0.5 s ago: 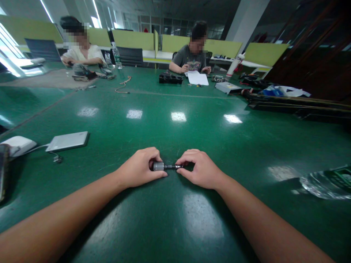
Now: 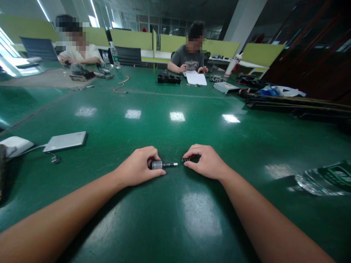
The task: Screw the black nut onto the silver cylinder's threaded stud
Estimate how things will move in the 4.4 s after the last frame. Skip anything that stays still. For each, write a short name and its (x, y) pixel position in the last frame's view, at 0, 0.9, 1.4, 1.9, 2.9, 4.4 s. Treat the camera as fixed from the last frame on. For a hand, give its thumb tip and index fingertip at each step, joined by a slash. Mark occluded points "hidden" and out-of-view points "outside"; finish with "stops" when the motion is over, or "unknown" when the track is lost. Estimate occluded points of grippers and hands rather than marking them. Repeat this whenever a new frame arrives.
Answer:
black ribbed nut: (186, 160) (170, 165) (171, 164) (171, 164) (172, 163) (179, 163)
right hand: (186, 163)/(183, 161) (169, 169)/(166, 165) (170, 167)/(165, 163) (169, 168)/(166, 165) (171, 169)/(168, 166) (178, 167)/(176, 165)

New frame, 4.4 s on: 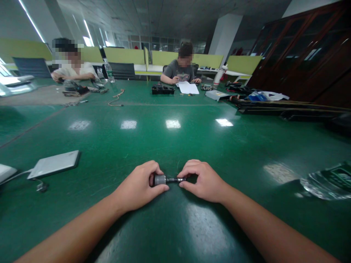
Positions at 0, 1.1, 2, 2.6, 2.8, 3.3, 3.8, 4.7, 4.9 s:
black ribbed nut: (183, 179) (175, 181) (176, 183) (177, 183) (177, 182) (179, 182) (184, 180) (176, 183) (175, 183)
left hand: (167, 187)/(160, 180) (167, 190)/(165, 182) stops
right hand: (182, 183)/(179, 182) (171, 186)/(169, 182) (175, 187)/(173, 184) (177, 187)/(174, 184) (177, 187)/(174, 184) (178, 185)/(176, 184) (183, 183)/(181, 181) (174, 187)/(171, 183) (174, 186)/(171, 183)

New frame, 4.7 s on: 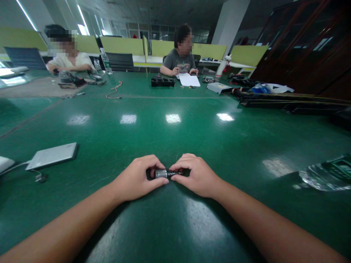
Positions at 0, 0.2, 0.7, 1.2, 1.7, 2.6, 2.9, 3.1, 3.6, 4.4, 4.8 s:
black ribbed nut: (173, 174) (173, 174) (174, 174) (174, 174) (175, 175) (188, 163) (183, 167) (175, 171) (173, 174) stops
right hand: (171, 178)/(169, 175) (172, 178)/(169, 174) (171, 179)/(168, 176) (173, 179)/(170, 177) (175, 179)/(172, 177) (186, 165)/(183, 164) (182, 170)/(180, 169) (177, 174)/(173, 169) (170, 179)/(167, 175) (173, 178)/(170, 175) (174, 178)/(172, 176)

